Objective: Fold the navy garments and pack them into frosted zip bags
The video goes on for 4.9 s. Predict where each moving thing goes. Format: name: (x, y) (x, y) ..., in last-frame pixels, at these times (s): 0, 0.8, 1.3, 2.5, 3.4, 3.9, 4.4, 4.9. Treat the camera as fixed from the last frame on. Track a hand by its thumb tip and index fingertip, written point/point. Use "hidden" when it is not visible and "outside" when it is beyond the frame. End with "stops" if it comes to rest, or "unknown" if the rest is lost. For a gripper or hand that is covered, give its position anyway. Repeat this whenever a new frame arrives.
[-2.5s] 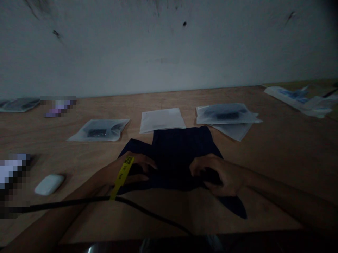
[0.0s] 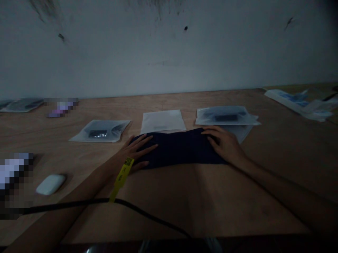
navy garment: (178, 148) (178, 148) (184, 155) (163, 155) (168, 154) (161, 157) (160, 157) (163, 154)
left hand: (149, 162)/(157, 146) (149, 163)/(157, 146) (158, 171)/(163, 145) (149, 152)/(147, 150) (151, 159)/(157, 145) (150, 152)/(151, 135) (150, 151)/(157, 143) (152, 152)/(150, 139)
right hand: (207, 136)/(199, 134) (206, 136)/(208, 129) (217, 136)/(207, 122) (185, 153)/(184, 144) (184, 158)/(183, 139) (173, 187)/(165, 185) (176, 193)/(162, 185) (171, 181)/(171, 163)

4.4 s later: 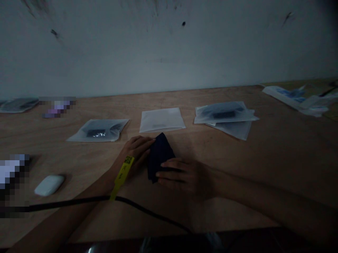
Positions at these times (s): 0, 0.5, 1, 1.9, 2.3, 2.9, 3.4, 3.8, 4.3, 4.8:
navy garment: (160, 155) (163, 152) (163, 151) (159, 169) (158, 177) (160, 179) (160, 186) (162, 182) (168, 164) (172, 158)
frosted zip bag: (162, 119) (162, 119) (162, 119) (157, 128) (155, 133) (158, 134) (166, 137) (173, 139) (175, 136) (173, 141)
left hand: (149, 150)/(156, 141) (151, 150)/(150, 137) (149, 149)/(149, 133) (146, 149)/(149, 139) (148, 151)/(149, 147) (145, 152)/(150, 149) unknown
right hand: (177, 190)/(162, 183) (171, 179)/(171, 161) (179, 162)/(173, 160) (177, 170)/(169, 169) (179, 177)/(170, 177) (178, 179)/(169, 176) (182, 186)/(170, 179) (179, 183)/(169, 178) (187, 158)/(175, 155) (187, 153)/(177, 151)

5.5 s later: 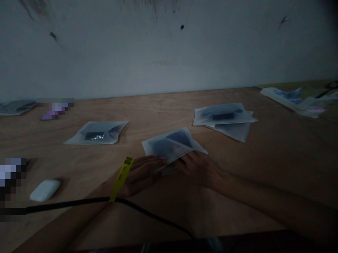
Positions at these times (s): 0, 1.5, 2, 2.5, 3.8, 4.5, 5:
navy garment: (170, 146) (165, 144) (163, 147) (161, 147) (160, 148) (160, 148) (166, 149)
frosted zip bag: (172, 148) (165, 146) (163, 148) (161, 149) (158, 150) (158, 150) (166, 150)
left hand: (154, 175)/(168, 165) (151, 163)/(157, 161) (152, 166)/(162, 164) (152, 165)/(162, 162) (162, 178)/(174, 180) (163, 180)/(174, 180) (146, 174)/(150, 173)
right hand: (179, 162)/(173, 162) (192, 160)/(190, 159) (189, 165)/(188, 162) (188, 168)/(187, 167) (185, 170)/(183, 170) (184, 172)/(183, 173) (195, 172)/(199, 176)

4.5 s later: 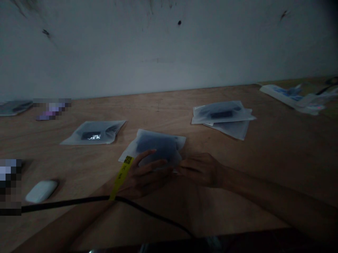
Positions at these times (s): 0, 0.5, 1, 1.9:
navy garment: (157, 148) (163, 149) (164, 148) (173, 145)
frosted zip bag: (156, 150) (163, 149) (165, 149) (173, 152)
left hand: (160, 180)/(172, 179) (143, 173)/(148, 173) (145, 167)/(144, 167) (152, 160)/(154, 137)
right hand: (181, 172)/(181, 173) (193, 171)/(197, 175) (196, 164)/(197, 168) (195, 146)/(182, 141)

